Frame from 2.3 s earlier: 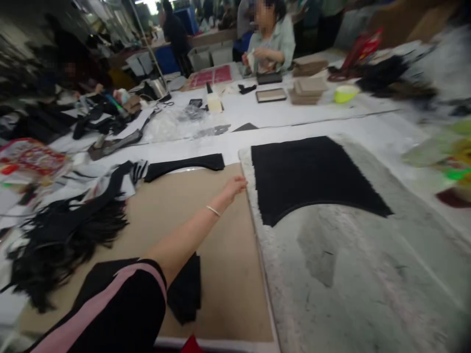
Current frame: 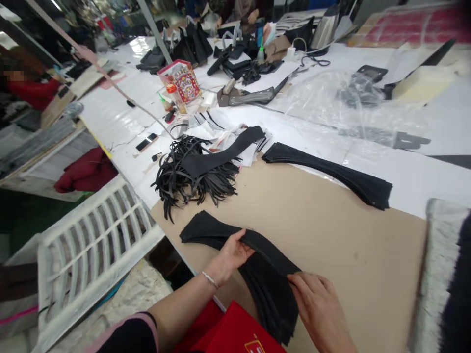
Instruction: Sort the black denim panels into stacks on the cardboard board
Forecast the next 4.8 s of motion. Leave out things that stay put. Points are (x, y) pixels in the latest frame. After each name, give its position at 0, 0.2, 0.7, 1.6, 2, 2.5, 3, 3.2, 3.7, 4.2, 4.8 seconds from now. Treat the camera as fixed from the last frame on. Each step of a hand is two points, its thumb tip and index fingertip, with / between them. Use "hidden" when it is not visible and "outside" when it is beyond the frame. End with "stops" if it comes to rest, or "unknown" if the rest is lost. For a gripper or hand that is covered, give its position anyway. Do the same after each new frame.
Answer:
black arched denim panel: (249, 238) (258, 233) (295, 220) stops
left hand: (245, 231)/(250, 232) (222, 214)/(225, 211) (250, 195)/(248, 192) (264, 245)/(269, 241) (251, 290)/(258, 290) (271, 271)/(272, 285) (270, 276)/(272, 286) (272, 285)/(271, 286) (273, 282)/(274, 287) (270, 274)/(274, 278) (272, 274)/(274, 277)
right hand: (296, 284)/(288, 279) (321, 282)/(315, 275) (353, 275)/(345, 263) (305, 283)/(304, 272) (277, 304)/(273, 287) (286, 292)/(278, 277) (288, 290)/(279, 288) (286, 294)/(278, 290) (288, 300)/(278, 288) (304, 292)/(301, 281) (301, 298)/(286, 293)

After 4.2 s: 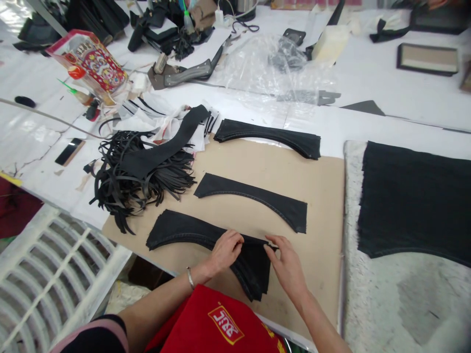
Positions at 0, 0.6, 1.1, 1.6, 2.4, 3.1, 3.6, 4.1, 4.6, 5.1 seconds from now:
black arched denim panel: (212, 232) (212, 234) (203, 232) (239, 225) (256, 191) (254, 192) (256, 194) (256, 194) (251, 195) (257, 196)
left hand: (239, 245)/(244, 247) (239, 244)/(242, 246) (216, 241)/(229, 250) (181, 218)/(179, 214) (206, 186)/(202, 186) stops
right hand: (267, 249)/(264, 240) (265, 254)/(255, 255) (241, 242)/(240, 234) (288, 249)/(286, 245) (304, 211)/(303, 211) (302, 214)/(305, 223) (302, 214)/(305, 220) (299, 212)/(303, 219) (307, 213)/(304, 218) (304, 215)/(305, 219)

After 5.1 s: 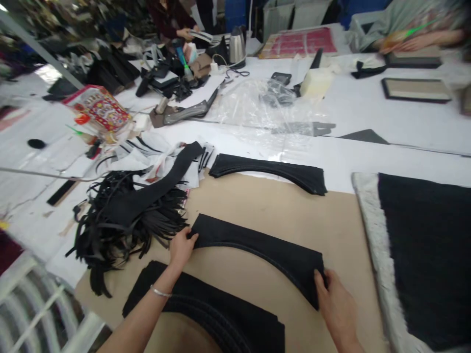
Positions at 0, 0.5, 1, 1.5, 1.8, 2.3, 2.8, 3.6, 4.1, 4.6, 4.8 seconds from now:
black arched denim panel: (206, 297) (206, 297) (206, 297) (201, 300) (201, 299) (201, 301) (202, 305) (212, 299) (225, 282) (250, 249) (249, 245)
left hand: (195, 234)/(191, 233) (215, 242)/(224, 232) (231, 255)/(238, 244) (242, 329)/(246, 327) (240, 352)/(238, 352) outside (247, 330)/(250, 327) (180, 281)/(185, 277) (162, 273)/(156, 269) (185, 243)/(184, 241) (193, 240)/(189, 241)
right hand: (316, 271)/(318, 273) (313, 270)/(318, 273) (309, 271)/(314, 265) (265, 347)/(260, 342) outside outside outside/(293, 341) unknown

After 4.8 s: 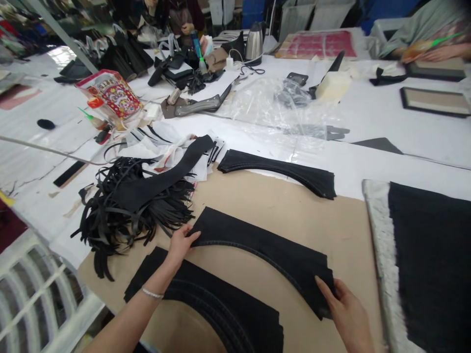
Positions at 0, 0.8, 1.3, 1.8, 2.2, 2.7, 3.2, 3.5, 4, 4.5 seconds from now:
left hand: (202, 232)/(196, 232) (203, 235)/(195, 237) (199, 235)/(193, 240) (198, 233)/(193, 236) (199, 231)/(191, 225) (236, 250)/(244, 240) (236, 251)/(244, 241) (237, 251)/(245, 241) (237, 256)/(242, 243) (247, 347)/(253, 343)
right hand: (318, 278)/(324, 288) (330, 287)/(336, 282) (324, 284)/(333, 281) unknown

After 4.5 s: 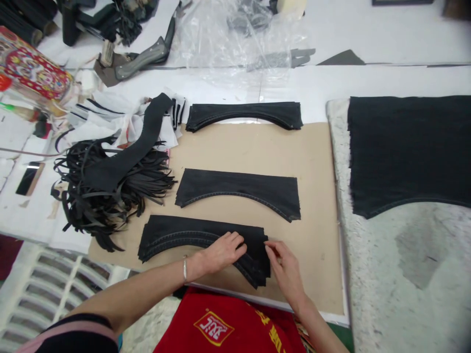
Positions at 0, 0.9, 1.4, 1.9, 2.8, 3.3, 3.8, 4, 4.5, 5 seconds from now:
black arched denim panel: (203, 232) (201, 231) (230, 227) (238, 191) stops
left hand: (240, 253)/(244, 250) (229, 251)/(231, 249) (170, 224)/(170, 222) (169, 198)/(165, 195) (183, 196)/(179, 195) (182, 197)/(180, 196) (181, 199)/(179, 196) (182, 198)/(179, 196) (212, 199)/(219, 188) (227, 203)/(234, 193)
right hand: (269, 248)/(264, 246) (242, 235)/(243, 233) unknown

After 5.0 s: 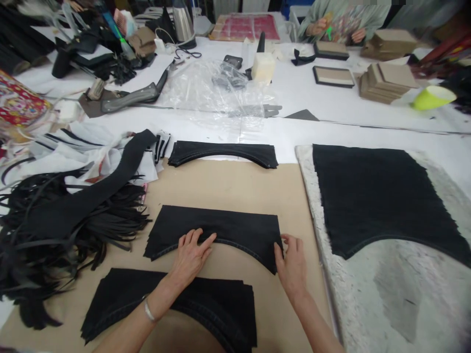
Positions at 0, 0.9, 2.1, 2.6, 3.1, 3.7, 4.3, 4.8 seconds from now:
black arched denim panel: (180, 294) (176, 292) (183, 291) (198, 286) (218, 239) (214, 235) (214, 231) (214, 236)
left hand: (208, 247)/(215, 235) (219, 330)/(221, 324) (138, 286)/(149, 279) (126, 293)/(122, 293) (145, 252)/(145, 243) (155, 246)/(151, 248) stops
right hand: (278, 244)/(280, 237) (251, 309)/(245, 306) unknown

